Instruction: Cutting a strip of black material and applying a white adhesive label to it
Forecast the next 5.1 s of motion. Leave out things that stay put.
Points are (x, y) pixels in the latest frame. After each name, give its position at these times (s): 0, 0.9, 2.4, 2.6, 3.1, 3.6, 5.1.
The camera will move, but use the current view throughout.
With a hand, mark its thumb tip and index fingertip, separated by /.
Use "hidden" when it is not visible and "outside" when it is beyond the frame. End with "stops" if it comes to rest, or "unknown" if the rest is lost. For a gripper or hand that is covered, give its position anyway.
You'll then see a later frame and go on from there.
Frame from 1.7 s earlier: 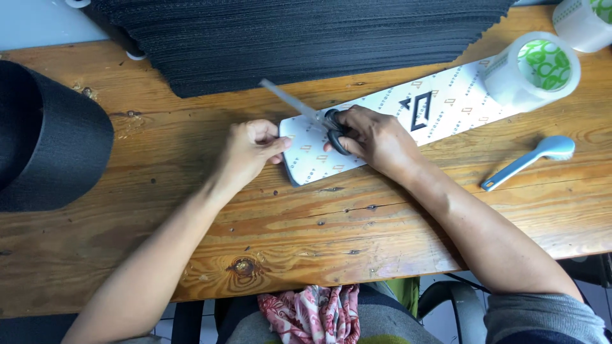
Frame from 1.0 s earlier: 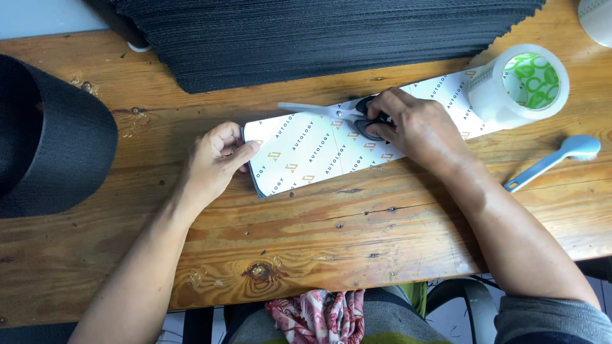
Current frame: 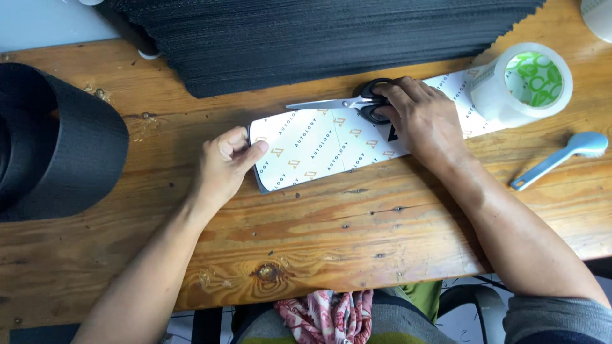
black-handled scissors: (346, 103) (347, 109) (342, 122) (348, 117) (560, 12) outside (487, 63)
black strip with white printed label: (384, 129) (382, 129) (366, 144) (366, 145) (373, 143) stops
clear tape roll with green core: (523, 84) (523, 84) (523, 84) (523, 84) (523, 84) (523, 84) (505, 128)
left hand: (260, 146)/(257, 148) (250, 146)/(251, 147) (233, 138)/(226, 146) (236, 137)/(233, 141) (238, 143)/(230, 147) (238, 142)/(234, 143) (238, 146)/(224, 154)
right hand: (377, 108)/(379, 90) (377, 117)/(379, 99) (376, 131)/(379, 117) (381, 127)/(387, 111) (555, 59)/(562, 41) (571, 26)/(577, 12) (523, 100)/(518, 76)

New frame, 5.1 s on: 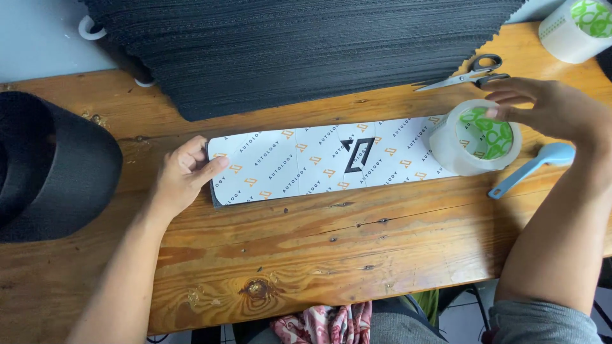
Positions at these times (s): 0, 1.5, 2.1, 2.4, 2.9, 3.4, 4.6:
black strip with white printed label: (355, 156) (350, 151) (355, 124) (352, 123) (351, 124) (310, 118) (310, 124)
clear tape roll with green core: (476, 138) (501, 67) stops
left hand: (227, 160)/(212, 169) (219, 158)/(215, 155) (200, 143)/(192, 139) (199, 140)/(189, 148) (196, 138)/(186, 145) (155, 126)/(148, 125) (159, 129)/(161, 129)
right hand: (489, 112)/(483, 91) (426, 127)/(419, 98) (442, 113)/(449, 99) (431, 114)/(454, 105) (434, 115)/(463, 110) (463, 104)/(464, 98) (458, 107)/(469, 113)

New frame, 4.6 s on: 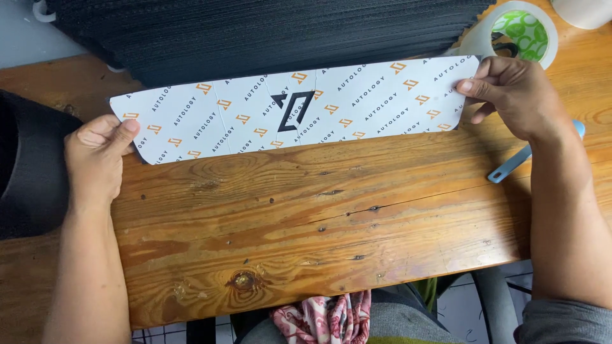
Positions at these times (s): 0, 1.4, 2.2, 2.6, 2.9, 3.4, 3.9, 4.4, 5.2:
black strip with white printed label: (295, 110) (321, 106) (307, 100) (307, 106) (308, 107) (323, 108) (326, 109) (323, 114) (308, 131)
left hand: (136, 121)/(138, 121) (156, 125)/(149, 129) (140, 121)/(130, 131) (143, 126)/(133, 135) (145, 128)/(136, 135) (165, 135)/(154, 145) (167, 134)/(156, 145) (165, 139)/(154, 148) (156, 154)/(146, 163)
right hand: (458, 85)/(471, 91) (478, 77)/(486, 74) (476, 75)/(484, 63) (478, 74)/(491, 77) (477, 75)/(487, 76) (486, 67)/(497, 69) (487, 70)/(500, 73) (481, 77)/(494, 78) (455, 98)/(468, 100)

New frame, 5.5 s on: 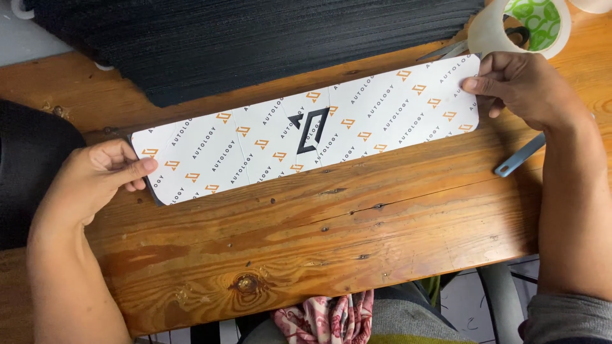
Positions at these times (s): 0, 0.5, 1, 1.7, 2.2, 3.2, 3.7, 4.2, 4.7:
black strip with white printed label: (312, 129) (311, 130) (310, 128) (310, 123) (302, 123) (303, 123) (307, 116) (304, 125) (306, 124)
left hand: (153, 163)/(143, 173) (149, 168)/(141, 166) (146, 160)/(133, 163) (138, 143)/(129, 150) (147, 148)/(139, 158) (136, 145)/(133, 154) (142, 143)/(141, 139) (139, 145)/(137, 151) (135, 152)/(135, 154)
right hand: (462, 84)/(479, 85) (460, 86)/(478, 88) (458, 86)/(477, 89) (456, 86)/(472, 89) (447, 87)/(464, 89) (451, 81)/(472, 84) (460, 73)/(470, 74) (450, 80)/(468, 83) (460, 80)/(478, 83)

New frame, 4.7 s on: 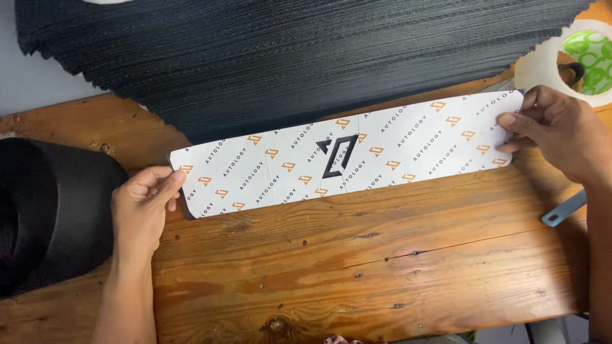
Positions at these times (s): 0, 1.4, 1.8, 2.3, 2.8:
black strip with white printed label: (340, 156) (352, 143) (355, 142) (351, 146) (339, 154)
left hand: (181, 174)/(180, 175) (193, 163)/(192, 157) (192, 165)/(191, 159) (190, 167)/(190, 160) (186, 173)/(185, 168)
right hand: (504, 119)/(524, 122) (509, 105)/(513, 106) (512, 104)/(523, 108) (507, 108)/(516, 111) (497, 120)/(511, 120)

